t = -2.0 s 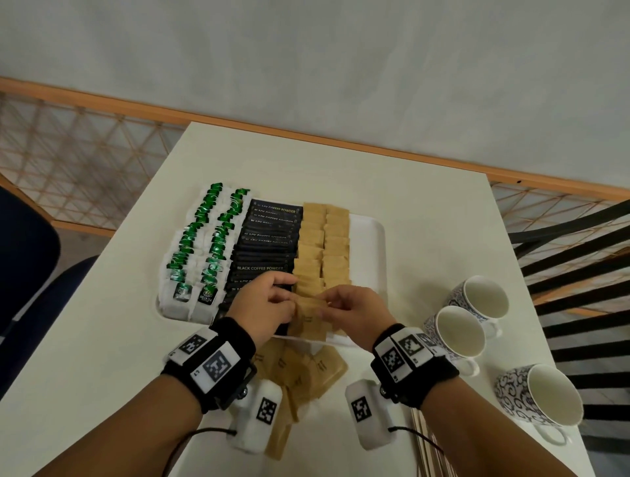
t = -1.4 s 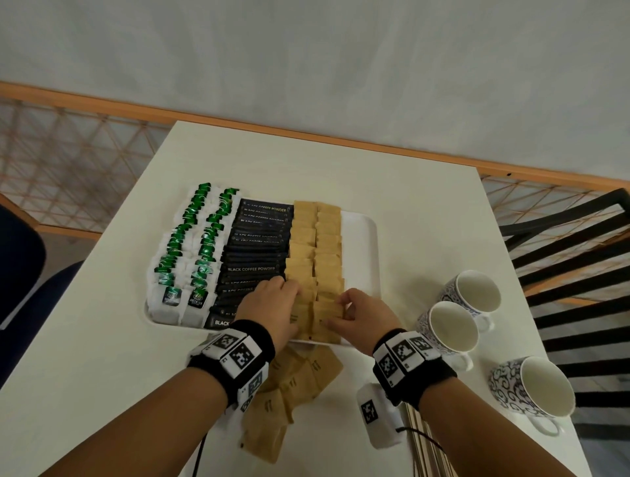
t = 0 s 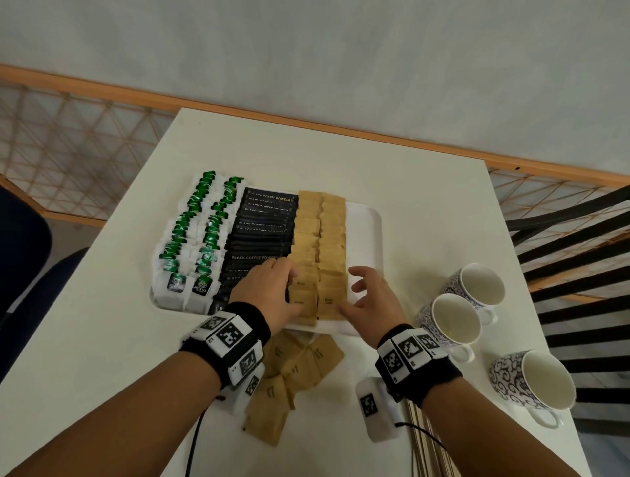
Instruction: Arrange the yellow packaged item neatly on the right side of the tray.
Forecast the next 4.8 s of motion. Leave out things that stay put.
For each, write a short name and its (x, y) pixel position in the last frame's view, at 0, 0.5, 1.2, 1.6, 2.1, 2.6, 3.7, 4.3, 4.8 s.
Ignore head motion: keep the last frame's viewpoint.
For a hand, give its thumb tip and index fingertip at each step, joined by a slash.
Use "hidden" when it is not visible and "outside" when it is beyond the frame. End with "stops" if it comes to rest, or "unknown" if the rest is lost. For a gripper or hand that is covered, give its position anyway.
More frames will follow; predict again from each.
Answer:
bunch of yellow sugar packets: (298, 366) (272, 366) (292, 365) (303, 374) (281, 360) (270, 326) (280, 315) (252, 302) (271, 303)
yellow sugar packet: hidden hidden hidden hidden (328, 355) (337, 311) (331, 306) (308, 303) hidden
left hand: (306, 302)/(298, 276) (281, 412)/(240, 342) (305, 400)/(269, 350) (311, 407)/(310, 343) (284, 360)/(281, 351) (271, 330)/(271, 321) (284, 320)/(282, 311) (255, 305)/(257, 299) (273, 306)/(280, 307)
right hand: (337, 302)/(347, 272) (312, 375)/(318, 326) (299, 386)/(310, 341) (310, 393)/(312, 377) (335, 343)/(332, 348) (356, 301)/(339, 292) (328, 304)/(325, 293) (302, 309)/(300, 304) (303, 296)/(303, 292)

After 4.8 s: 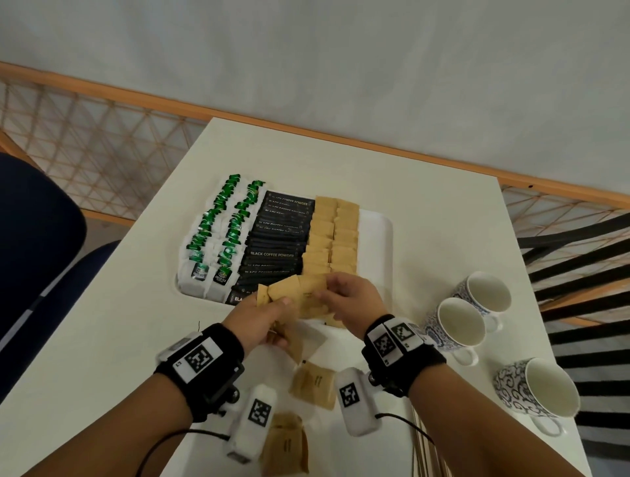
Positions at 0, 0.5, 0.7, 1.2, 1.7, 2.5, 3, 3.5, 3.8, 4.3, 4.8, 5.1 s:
bunch of yellow sugar packets: (285, 294) (268, 297) (267, 296) (273, 295) (277, 296) (311, 321) (323, 312) (323, 309) (323, 309) (307, 296) hidden hidden
yellow sugar packet: (313, 289) (343, 311) (334, 306) (308, 296) (309, 294) (310, 293) (310, 293) (310, 293) (310, 293) hidden hidden hidden
yellow sugar packet: hidden hidden hidden hidden hidden (359, 305) (347, 304) (344, 301) (342, 302) (343, 314) hidden hidden
yellow sugar packet: hidden hidden hidden hidden hidden hidden hidden hidden hidden (329, 290) (307, 296) (305, 300)
left hand: (288, 298)/(294, 299) (270, 292)/(276, 304) (268, 291)/(275, 301) (275, 290)/(283, 298) (279, 294)/(284, 297) (309, 325)/(327, 326) (330, 319)/(335, 323) (333, 319)/(342, 320) (334, 318)/(343, 308) (325, 311)/(327, 313) (287, 280)/(300, 314) (298, 300)/(302, 302)
right hand: (315, 289)/(316, 286) (350, 312)/(350, 308) (336, 302)/(337, 296) (316, 298)/(312, 285) (317, 291)/(311, 282) (364, 304)/(367, 300) (353, 306)/(354, 306) (351, 309)/(351, 297) (348, 305)/(359, 283) (334, 295)/(336, 294) (318, 301)/(315, 295) (319, 301)/(316, 288)

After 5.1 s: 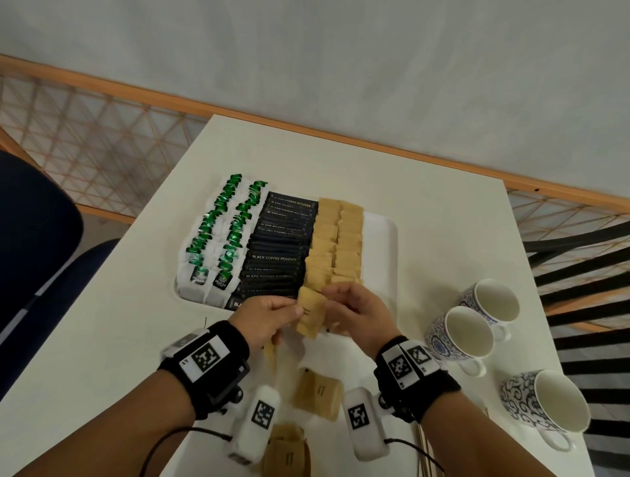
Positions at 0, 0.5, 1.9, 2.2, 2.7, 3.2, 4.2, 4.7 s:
yellow sugar packet: hidden hidden (343, 298) (352, 306) (349, 316) (349, 314) stops
left hand: (301, 307)/(305, 309) (280, 306)/(294, 306) (290, 301)/(297, 296) (291, 303)/(291, 291) (327, 302)/(334, 297) (330, 299)/(344, 299) (285, 309)/(291, 283) (310, 296)/(301, 283)
right hand: (323, 308)/(320, 295) (318, 305)/(317, 300) (348, 295)/(350, 301) (361, 303)/(361, 308) (358, 316)/(363, 322) (355, 315)/(363, 321) (354, 313)/(359, 299) (344, 316)/(366, 285)

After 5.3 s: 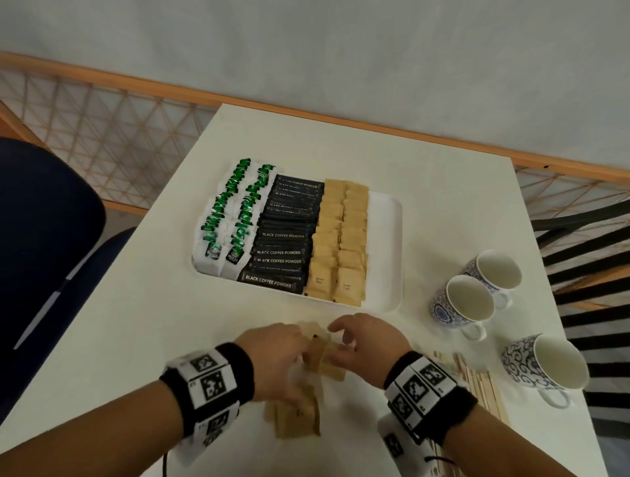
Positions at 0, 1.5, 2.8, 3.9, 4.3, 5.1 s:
yellow sugar packet: (326, 357) (335, 283) (347, 284) (350, 289) stops
small stack of yellow sugar packets: (296, 413) (305, 310) (304, 296) (314, 290) (325, 292) hidden
yellow sugar packet: hidden hidden hidden (342, 261) (358, 267) (382, 245)
left hand: (311, 403)/(310, 359) (314, 303)/(319, 284) (301, 294)/(306, 263) (319, 265)/(324, 271) (327, 272)/(335, 277) (362, 271)/(347, 237)
right hand: (324, 354)/(328, 327) (337, 275)/(332, 270) (351, 287)/(359, 265) (350, 259)/(350, 253) (376, 260)/(369, 250) (399, 237)/(391, 229)

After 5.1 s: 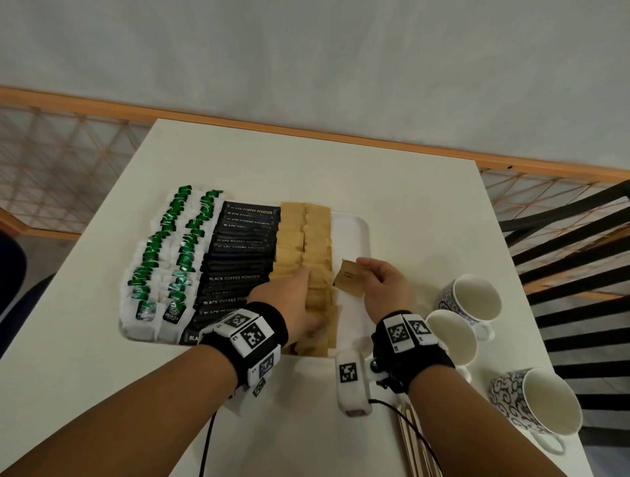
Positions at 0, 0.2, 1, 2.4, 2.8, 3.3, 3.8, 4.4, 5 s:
yellow sugar packet: (349, 277) (345, 281) (346, 272) (345, 276) (327, 290) (322, 295) (315, 296) stops
yellow sugar packet: hidden hidden hidden hidden hidden hidden hidden (302, 290) (313, 329)
left hand: (329, 315)/(310, 272) (330, 316)/(310, 274) (330, 316)/(316, 274) (319, 331)/(318, 289) (320, 334)/(315, 292) (321, 335)/(315, 289) (289, 294)/(284, 283) (283, 288)/(288, 272) (289, 339)/(284, 287)
right hand: (368, 268)/(358, 258) (361, 270)/(348, 261) (359, 264)/(349, 253) (359, 269)/(352, 257) (334, 280)/(328, 276) (324, 289)/(329, 275) (330, 282)/(335, 273) (311, 279)/(309, 269) (325, 328)/(309, 320)

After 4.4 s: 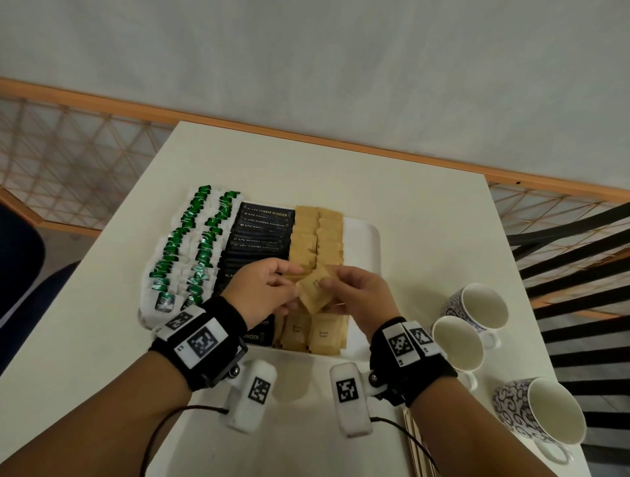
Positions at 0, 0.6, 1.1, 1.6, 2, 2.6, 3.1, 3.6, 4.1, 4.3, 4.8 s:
yellow sugar packet: (316, 289) (325, 328) (319, 322) (296, 318) (292, 328) stops
left hand: (297, 287)/(303, 272) (300, 337)/(297, 287) (302, 319)/(298, 284) (279, 304)/(292, 289) (295, 326)/(293, 306) (286, 300)/(285, 271) (279, 283)/(285, 262) (277, 270)/(281, 243) (282, 264)/(290, 239) (283, 253)/(289, 228) (285, 234)/(286, 214)
right hand: (325, 279)/(322, 270) (336, 327)/(322, 318) (328, 323)/(316, 312) (297, 323)/(292, 300) (330, 335)/(347, 290) (340, 311)/(348, 278) (339, 302)/(345, 277) (347, 290)/(344, 268) (352, 278)/(346, 257) (351, 270)/(348, 251) (345, 254)/(337, 240)

